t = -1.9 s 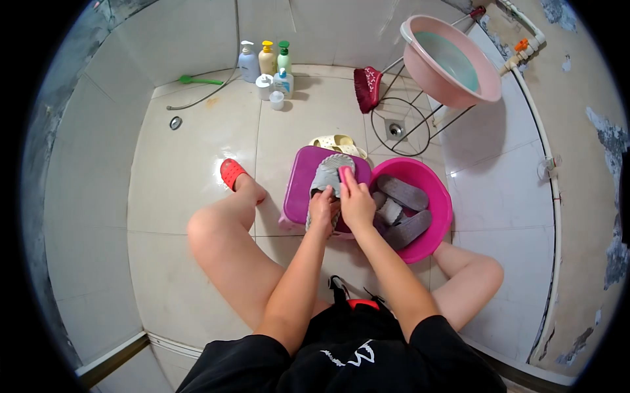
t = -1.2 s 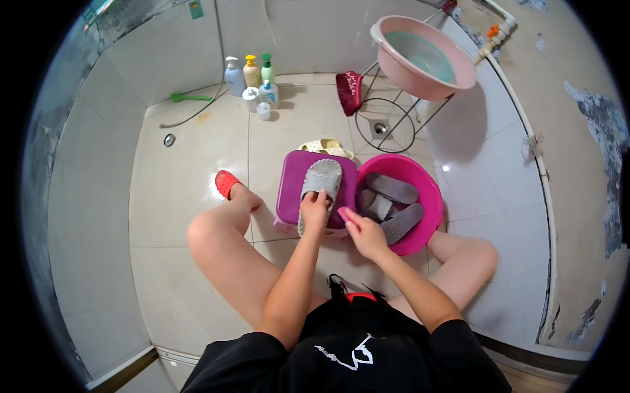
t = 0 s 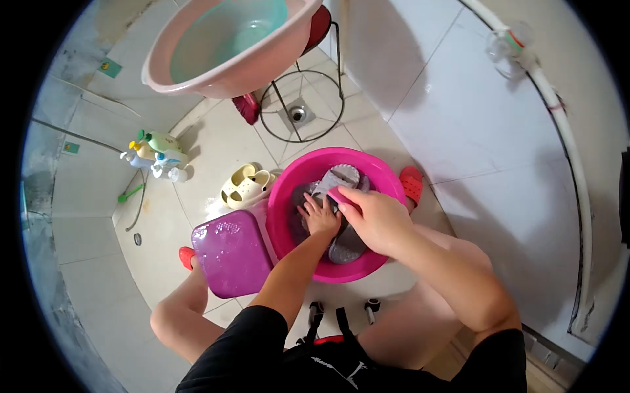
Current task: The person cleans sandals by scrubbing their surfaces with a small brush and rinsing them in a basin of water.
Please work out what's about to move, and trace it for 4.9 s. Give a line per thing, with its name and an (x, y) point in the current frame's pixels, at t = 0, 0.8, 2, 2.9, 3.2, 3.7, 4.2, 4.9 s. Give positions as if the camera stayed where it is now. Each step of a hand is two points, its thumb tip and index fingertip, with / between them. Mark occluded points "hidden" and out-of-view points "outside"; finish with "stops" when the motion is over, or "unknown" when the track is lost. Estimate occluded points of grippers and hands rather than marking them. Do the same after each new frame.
light gray sandal: (333, 189) (327, 200) (329, 200) (283, 202) (246, 182) (228, 184) stops
small pink scrub brush: (337, 196) (348, 203) (344, 217) (343, 193) (329, 201) (316, 203) (324, 207) (343, 186)
left hand: (337, 213)/(321, 198) (330, 225)/(310, 200) (338, 213)/(328, 190) (294, 211)/(257, 200) (238, 186)/(221, 190) (212, 171)/(203, 195) (277, 190)/(268, 190) (328, 221)/(317, 218)
right hand: (344, 207)/(342, 192) (352, 211)/(354, 200) (347, 228)/(351, 214) (345, 203)/(349, 194) (331, 208)/(335, 199) (317, 210)/(318, 197) (325, 214)/(328, 204) (344, 192)/(345, 182)

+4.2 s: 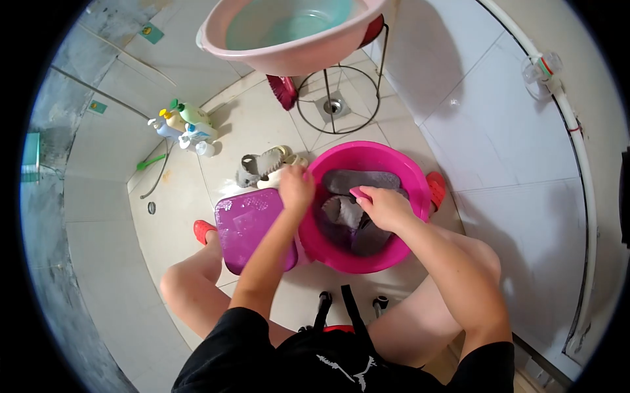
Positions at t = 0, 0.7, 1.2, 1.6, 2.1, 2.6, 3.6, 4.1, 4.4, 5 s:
light gray sandal: (345, 211) (347, 209) (302, 228) (260, 255) (248, 257) (259, 243) (256, 242) (259, 245) (260, 244) (267, 241)
small pink scrub brush: (359, 194) (381, 175) (377, 181) (288, 222) (248, 244) (323, 197) (265, 221) (266, 241) (276, 224) (270, 255)
left hand: (311, 173)/(301, 173) (355, 211)/(344, 207) (311, 248)/(300, 237) (268, 249)/(258, 236) (246, 249)/(261, 243) (246, 243)/(265, 231) (247, 239)/(262, 223) (249, 241)/(273, 228) stops
right hand: (360, 200)/(362, 192) (382, 181)/(382, 172) (379, 190)/(385, 170) (288, 229)/(294, 211) (255, 254)/(249, 236) (316, 205)/(328, 192) (269, 235)/(262, 215) (269, 254)/(263, 235) (275, 234)/(273, 215) (273, 269)/(264, 251)

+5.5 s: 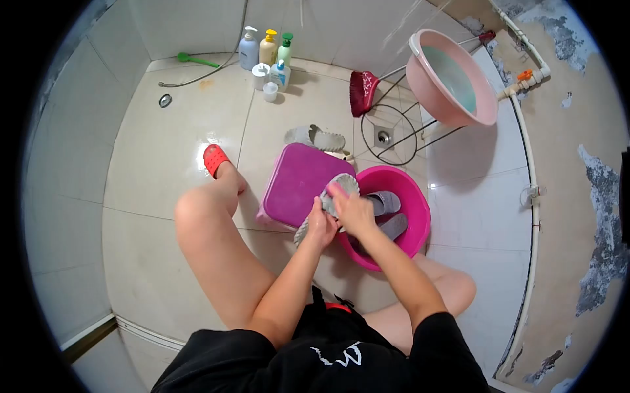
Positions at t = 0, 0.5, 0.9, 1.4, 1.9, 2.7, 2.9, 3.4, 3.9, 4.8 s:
light gray sandal: (328, 203) (324, 206) (327, 204) (314, 213) (314, 211) (323, 215) (318, 214) stops
small pink scrub brush: (336, 192) (345, 173) (350, 190) (353, 203) (351, 214) (355, 217) (362, 211) (358, 206) (360, 206) (351, 209)
left hand: (315, 196)/(335, 195) (319, 197)/(338, 196) (336, 196)/(341, 196) (339, 205)/(323, 207) (334, 205)/(322, 209) (344, 213)/(326, 200) (341, 220)/(341, 206) (337, 217)/(337, 198) stops
right hand: (336, 202)/(332, 187) (340, 184)/(340, 170) (346, 200)/(347, 182) (346, 216)/(350, 199) (344, 225)/(347, 208) (349, 229)/(350, 214) (358, 223)/(359, 209) (354, 216)/(354, 202) (356, 218)/(355, 207) (344, 218)/(346, 203)

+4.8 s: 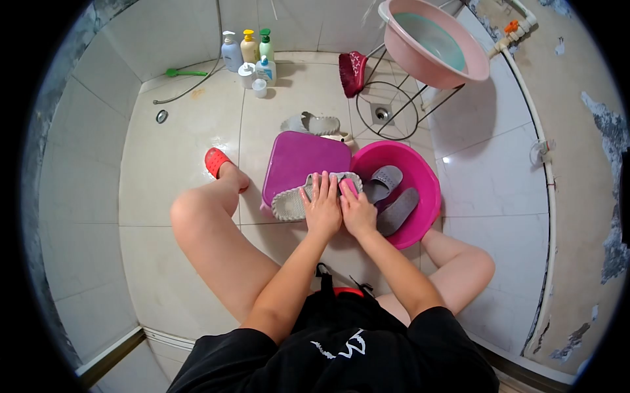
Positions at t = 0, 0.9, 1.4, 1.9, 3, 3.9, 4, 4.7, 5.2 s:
light gray sandal: (315, 196) (316, 194) (317, 193) (310, 181) (317, 176) (317, 177) (317, 177) (305, 170) (313, 170)
small pink scrub brush: (348, 188) (360, 175) (360, 173) (343, 173) (330, 198) (332, 189) (336, 198) (322, 187) (324, 193)
right hand: (343, 198)/(343, 182) (354, 182)/(359, 167) (352, 184)/(356, 169) (343, 179)/(349, 164) (327, 210)/(327, 189) (328, 203)/(333, 184) (330, 212)/(335, 192) (318, 200)/(321, 178) (321, 204)/(321, 190)

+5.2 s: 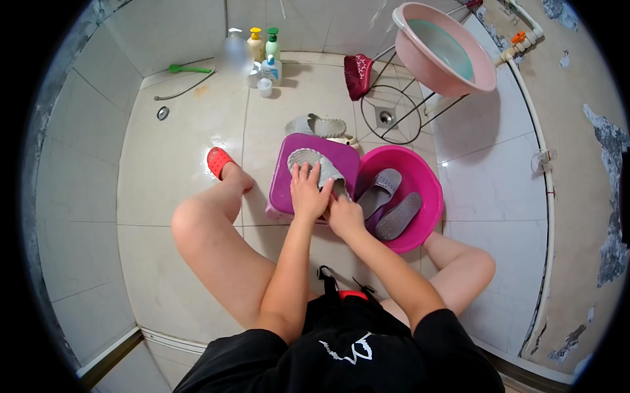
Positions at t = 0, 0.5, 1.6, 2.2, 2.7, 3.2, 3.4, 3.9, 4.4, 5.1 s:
light gray sandal: (323, 174) (323, 177) (320, 177) (322, 186) (323, 191) (331, 190) (339, 185) (342, 179) (336, 182) (337, 187)
small pink scrub brush: (333, 196) hidden (333, 185) (341, 177) (347, 198) (392, 187) (375, 175) (369, 178) (352, 183) (376, 172)
left hand: (331, 182)/(316, 162) (332, 183)/(319, 164) (327, 179)/(304, 166) (331, 182)/(319, 167) (333, 184)/(318, 168) (340, 188)/(323, 170) (347, 190)/(335, 169) (342, 181)/(332, 162) (345, 182)/(334, 164) (334, 208)/(327, 173)
right hand: (329, 208)/(329, 194) (333, 195)/(337, 186) (335, 198)/(335, 184) (342, 186)/(345, 168) (343, 211)/(344, 192) (388, 190)/(398, 188) (372, 178)/(380, 175) (369, 176)/(372, 176) (350, 195)/(346, 182) (375, 178)/(378, 167)

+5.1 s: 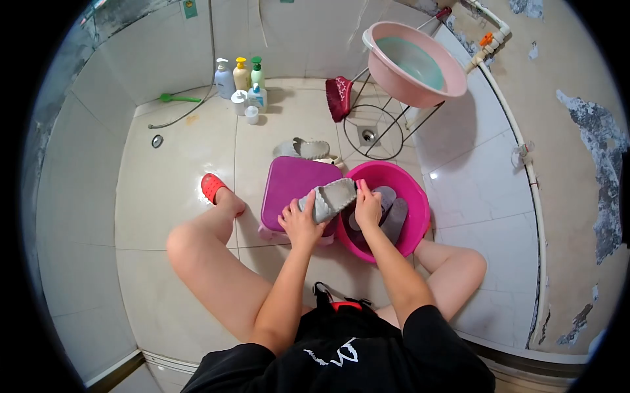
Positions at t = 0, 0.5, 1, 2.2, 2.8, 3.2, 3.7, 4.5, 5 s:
light gray sandal: (323, 202) (314, 205) (322, 202) (311, 206) (311, 209) (312, 204) (313, 194) (314, 188) (318, 183)
small pink scrub brush: (359, 187) (325, 177) (341, 164) (314, 174) (303, 170) (314, 161) (316, 197) (335, 205) (345, 207)
left hand: (321, 223)/(312, 190) (314, 204)/(315, 209) (318, 209)/(306, 204) (292, 201)/(307, 196) (302, 214)/(293, 204) (304, 211)/(296, 204) (303, 207)/(298, 208) (297, 204)/(320, 202) (319, 201)/(322, 204)
right hand: (358, 192)/(361, 181) (326, 187)/(324, 173) (339, 168)/(341, 156) (313, 180)/(314, 167) (299, 182)/(299, 172) (311, 168)/(313, 156) (317, 206)/(316, 192) (332, 214)/(335, 197) (345, 202)/(345, 200)

